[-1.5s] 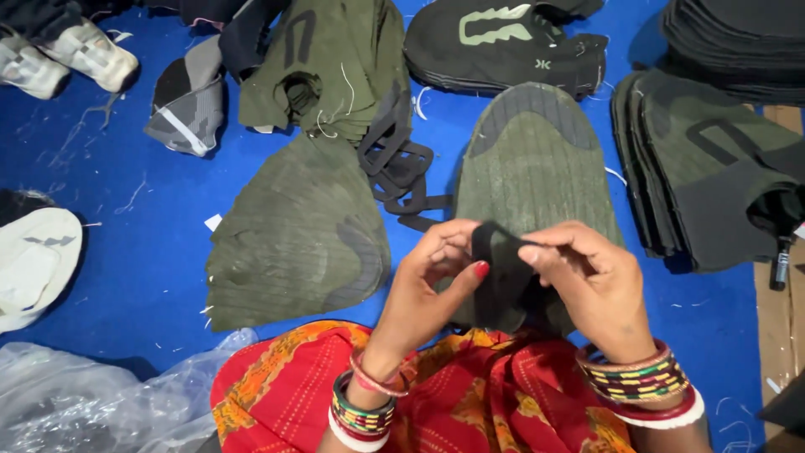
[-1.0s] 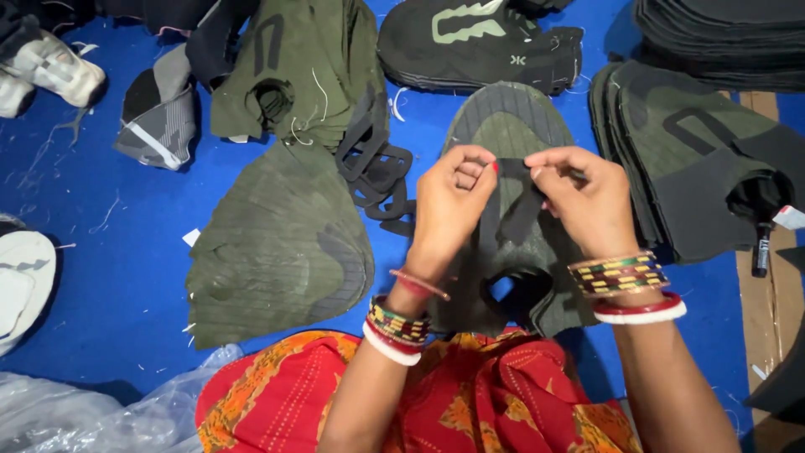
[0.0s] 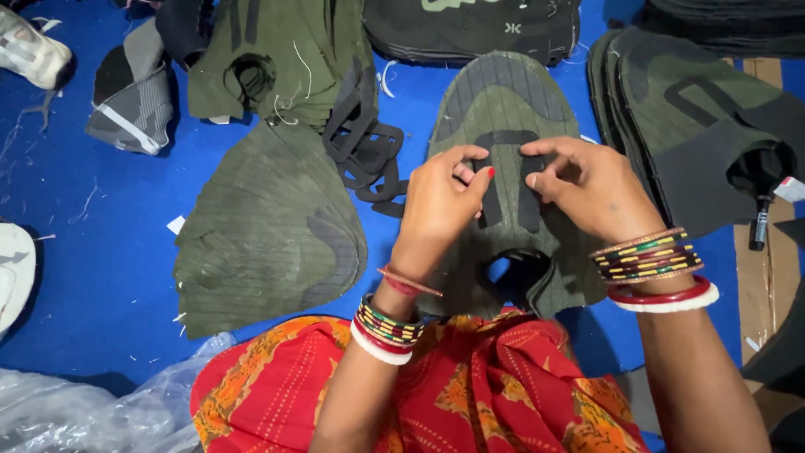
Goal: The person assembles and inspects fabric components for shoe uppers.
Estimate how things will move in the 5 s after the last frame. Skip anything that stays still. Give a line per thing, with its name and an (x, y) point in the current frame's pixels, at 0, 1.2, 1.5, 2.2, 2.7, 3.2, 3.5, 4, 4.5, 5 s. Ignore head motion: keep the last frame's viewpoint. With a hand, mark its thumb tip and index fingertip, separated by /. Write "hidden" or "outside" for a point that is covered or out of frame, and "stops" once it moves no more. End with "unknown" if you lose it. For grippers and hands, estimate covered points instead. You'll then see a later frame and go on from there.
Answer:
black U-shaped fabric strip: (507, 170) (519, 169) (534, 166) (534, 166) (534, 166) (534, 166) (534, 166) (534, 166) (534, 166) hidden
olive green shoe upper: (274, 245) (274, 245) (274, 245) (274, 245) (269, 251) (191, 250) outside outside (217, 372) (496, 285)
left hand: (489, 175)/(483, 155) (508, 223)/(498, 169) (411, 288)/(406, 255) (332, 304)/(320, 282) (303, 270)/(301, 274) (103, 254)/(101, 250) outside outside outside (407, 322)/(428, 238)
right hand: (533, 180)/(527, 154) (514, 203)/(527, 147) (489, 270)/(505, 208) (354, 333)/(353, 301) (344, 335)/(338, 296) (338, 348)/(320, 302) (367, 325)/(326, 295) (316, 356)/(299, 306) (394, 374)/(344, 362) (598, 291)/(593, 231)

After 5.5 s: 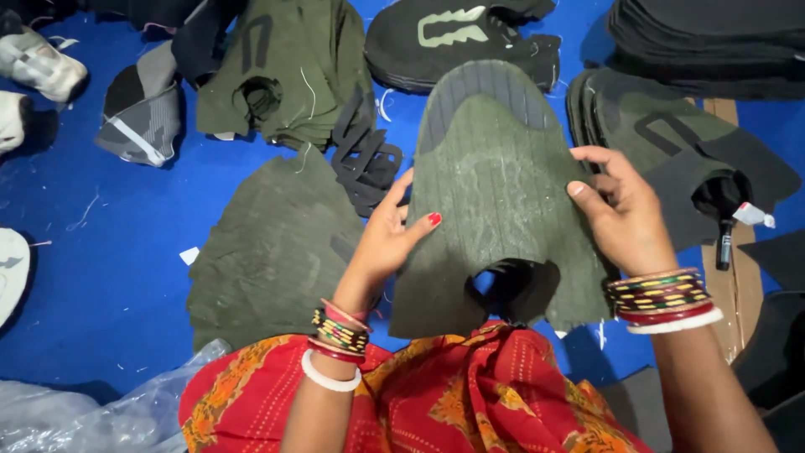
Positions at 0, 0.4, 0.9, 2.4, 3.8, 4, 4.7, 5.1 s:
black U-shaped fabric strip: hidden hidden hidden (496, 251) (498, 185) (500, 183) (508, 183) (508, 183)
left hand: (436, 221)/(421, 170) (414, 225)/(408, 202) (383, 166)/(369, 148) (333, 187)/(317, 205) (475, 171)/(475, 159) (484, 177)/(480, 154) (387, 287)/(358, 262) (383, 282)/(358, 270)
right hand: (569, 189)/(573, 157) (594, 206)/(597, 191) (638, 246)/(649, 238) (540, 238)/(533, 216) (521, 165)/(517, 156) (519, 179)/(514, 157) (372, 337)/(366, 322) (381, 327)/(383, 309)

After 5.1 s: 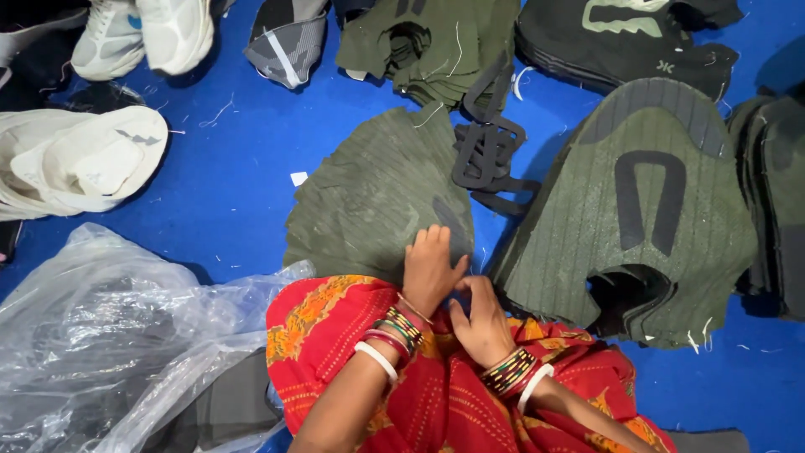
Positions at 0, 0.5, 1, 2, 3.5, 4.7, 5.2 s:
olive green shoe upper: (377, 201) (384, 199) (333, 195) hidden (655, 199) stops
black U-shaped fabric strip: hidden hidden hidden hidden hidden (656, 222) (651, 191)
left hand: (467, 259)/(447, 239) (450, 248)/(444, 244) (282, 154)/(273, 164) (194, 105)/(118, 71) (545, 205)/(545, 176) (633, 213)/(632, 163) (627, 184)/(628, 155)
right hand: (455, 302)/(462, 286) (454, 300)/(468, 267) (412, 307)/(424, 252) (459, 253)/(468, 223) outside (709, 218)/(723, 200) (695, 167)/(692, 157)

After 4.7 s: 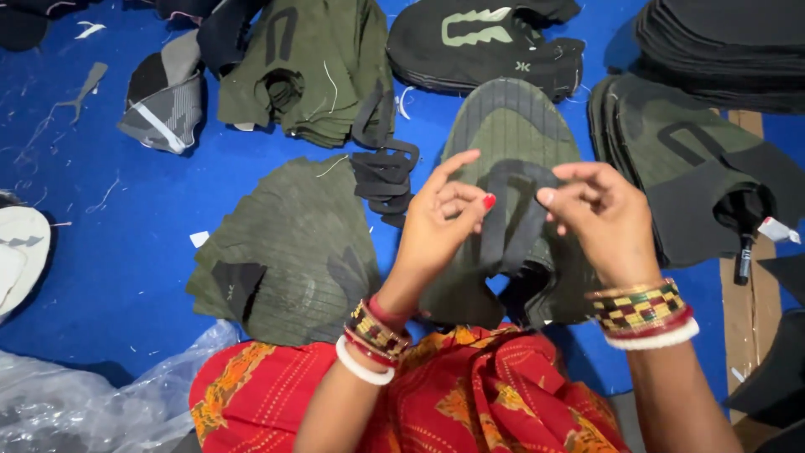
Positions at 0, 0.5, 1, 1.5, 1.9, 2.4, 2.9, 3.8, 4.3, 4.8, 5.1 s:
black U-shaped fabric strip: (516, 208) (509, 182) (518, 171) (521, 177) stops
olive green shoe upper: (296, 258) (296, 258) (296, 258) (296, 258) (281, 260) (279, 260) (279, 247) (280, 245) (152, 242) outside (194, 314)
left hand: (488, 207)/(478, 164) (487, 180)/(483, 154) (511, 199)/(503, 147) (344, 276)/(332, 250) (212, 310)/(176, 324) (175, 313)/(140, 306) (361, 315)/(336, 283) (312, 271)/(311, 269) (7, 189)/(8, 183) outside (250, 388)/(59, 297)
right hand: (548, 196)/(557, 177) (533, 154)/(530, 145) (523, 212)/(527, 162) (427, 316)/(418, 288) (364, 320)/(361, 283) (366, 310)/(366, 272) (387, 314)/(366, 276) (347, 332)/(337, 288) (345, 354)/(338, 297) (340, 317)/(345, 267) (422, 294)/(411, 242)

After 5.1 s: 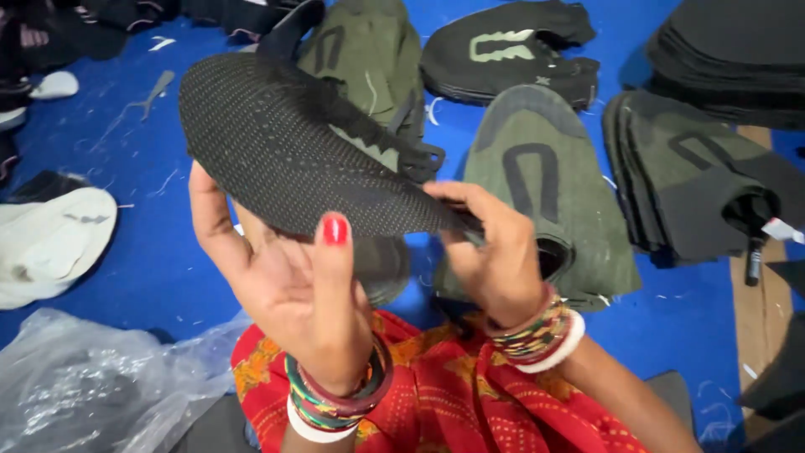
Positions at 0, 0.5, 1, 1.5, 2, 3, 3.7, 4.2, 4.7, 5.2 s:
olive green shoe upper: (302, 157) (500, 202) (594, 130) (520, 177) (537, 177) stops
bunch of black fabric strips: (407, 165) (407, 165) (407, 165) (407, 165) (413, 165) (437, 221) (450, 236) (457, 246) (421, 161) (418, 174)
black U-shaped fabric strip: hidden hidden hidden hidden hidden (445, 202) (459, 213) (473, 199) (681, 259) (546, 187)
left hand: (327, 224)/(205, 164) (397, 250)/(426, 211) (489, 178)/(468, 89) (470, 243)/(456, 198) (428, 187)/(424, 174) (421, 225)/(420, 212) (439, 232)/(435, 221) (453, 219)/(447, 208) (392, 137)/(388, 129) (507, 170)/(511, 141)
right hand: (442, 229)/(435, 185) (571, 228)/(547, 175) (687, 181)/(721, 75) (578, 235)/(585, 183) (693, 276)/(702, 254) (464, 218)/(474, 210) (474, 234)/(485, 214) (482, 238)/(488, 200) (691, 253)/(685, 257) (575, 179)/(572, 160)

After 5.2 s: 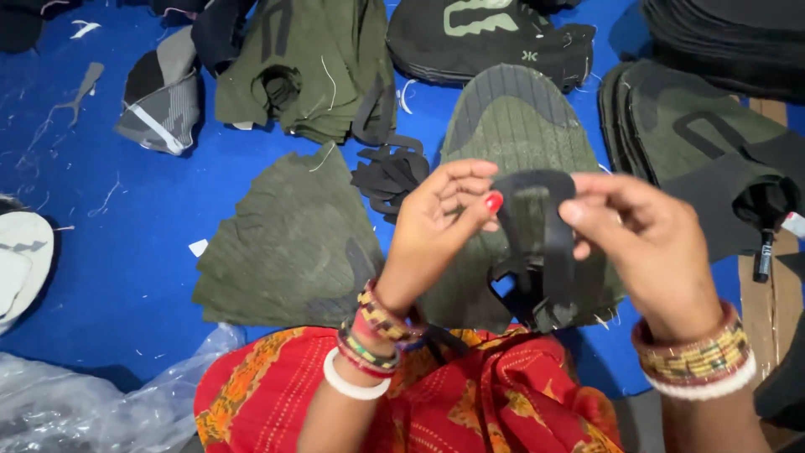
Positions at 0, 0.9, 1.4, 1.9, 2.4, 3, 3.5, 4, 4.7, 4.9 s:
black U-shaped fabric strip: (536, 224) (510, 180) (510, 183) (520, 175) (518, 190) stops
olive green shoe upper: (289, 245) (289, 245) (289, 245) (289, 245) (289, 245) (289, 245) (289, 245) (287, 249) (144, 197) hidden
left hand: (489, 206)/(493, 167) (483, 160)/(482, 149) (488, 162)/(482, 150) (514, 215)/(500, 178) (538, 348)/(522, 285) (368, 316)/(346, 289) (365, 310)/(359, 302) (361, 296)/(349, 287) outside unknown
right hand: (569, 212)/(565, 186) (536, 168)/(530, 151) (534, 170)/(526, 149) (548, 196)/(539, 157) (534, 247)/(537, 199) (378, 364)/(378, 353) (380, 354)/(378, 335) (361, 341)/(358, 307) (360, 349)/(342, 305) (357, 327)/(348, 298)

